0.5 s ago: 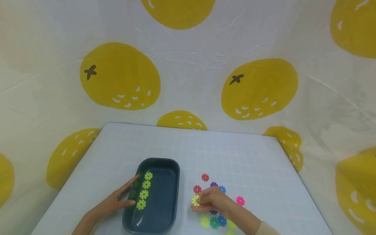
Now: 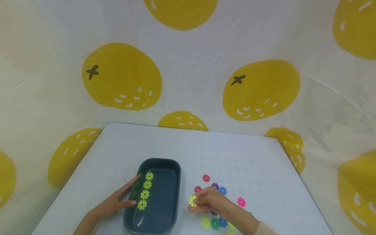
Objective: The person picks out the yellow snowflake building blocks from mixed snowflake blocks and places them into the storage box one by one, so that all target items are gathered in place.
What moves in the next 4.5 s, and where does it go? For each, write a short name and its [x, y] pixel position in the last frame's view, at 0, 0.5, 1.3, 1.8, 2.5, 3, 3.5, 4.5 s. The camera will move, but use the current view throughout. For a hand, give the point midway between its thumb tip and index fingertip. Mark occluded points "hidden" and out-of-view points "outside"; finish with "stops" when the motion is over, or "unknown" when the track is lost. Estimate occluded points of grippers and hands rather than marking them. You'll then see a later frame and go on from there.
yellow snowflake block: [193, 201] [187, 202] [178, 204] [173, 205] [161, 205] [159, 205] [151, 208] [143, 202]
right hand: [190, 203] [184, 203] [175, 206] [169, 207] [157, 206] [157, 206] [148, 209] [139, 203]

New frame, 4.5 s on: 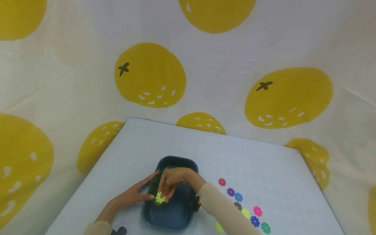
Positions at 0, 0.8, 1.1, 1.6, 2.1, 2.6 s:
yellow snowflake block: [160, 198] [155, 210] stops
right hand: [158, 199] [154, 210] [154, 211] [157, 197] [202, 184] [251, 205]

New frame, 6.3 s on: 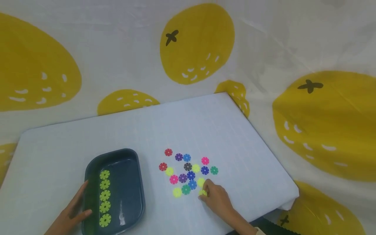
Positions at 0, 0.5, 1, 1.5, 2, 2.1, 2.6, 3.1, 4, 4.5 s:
yellow snowflake block: [203, 193] [206, 190] [206, 185] [202, 183] [198, 179] [197, 178] [188, 175] [178, 176] [155, 176] [137, 175]
right hand: [201, 197] [202, 196] [202, 192] [199, 186] [194, 183] [193, 183] [183, 178] [173, 179] [149, 181] [131, 181]

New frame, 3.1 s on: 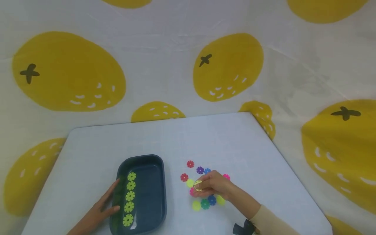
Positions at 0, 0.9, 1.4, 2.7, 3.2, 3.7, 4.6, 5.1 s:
yellow snowflake block: [198, 186] [176, 182] [161, 179] [142, 171] [142, 170] [140, 169] [139, 171] [141, 173]
right hand: [194, 188] [171, 186] [155, 183] [138, 173] [139, 171] [140, 169] [139, 171] [142, 171]

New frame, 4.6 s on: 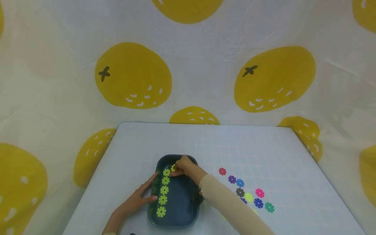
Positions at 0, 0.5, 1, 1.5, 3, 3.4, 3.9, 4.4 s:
right hand: [174, 168] [177, 169] [179, 165] [203, 164] [248, 198] [247, 198] [249, 200] [249, 194]

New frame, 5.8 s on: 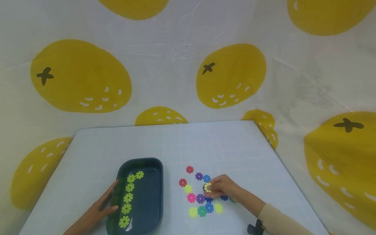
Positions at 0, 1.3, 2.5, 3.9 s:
yellow snowflake block: [207, 187] [197, 188] [180, 187] [161, 182]
right hand: [206, 190] [194, 190] [177, 189] [156, 185]

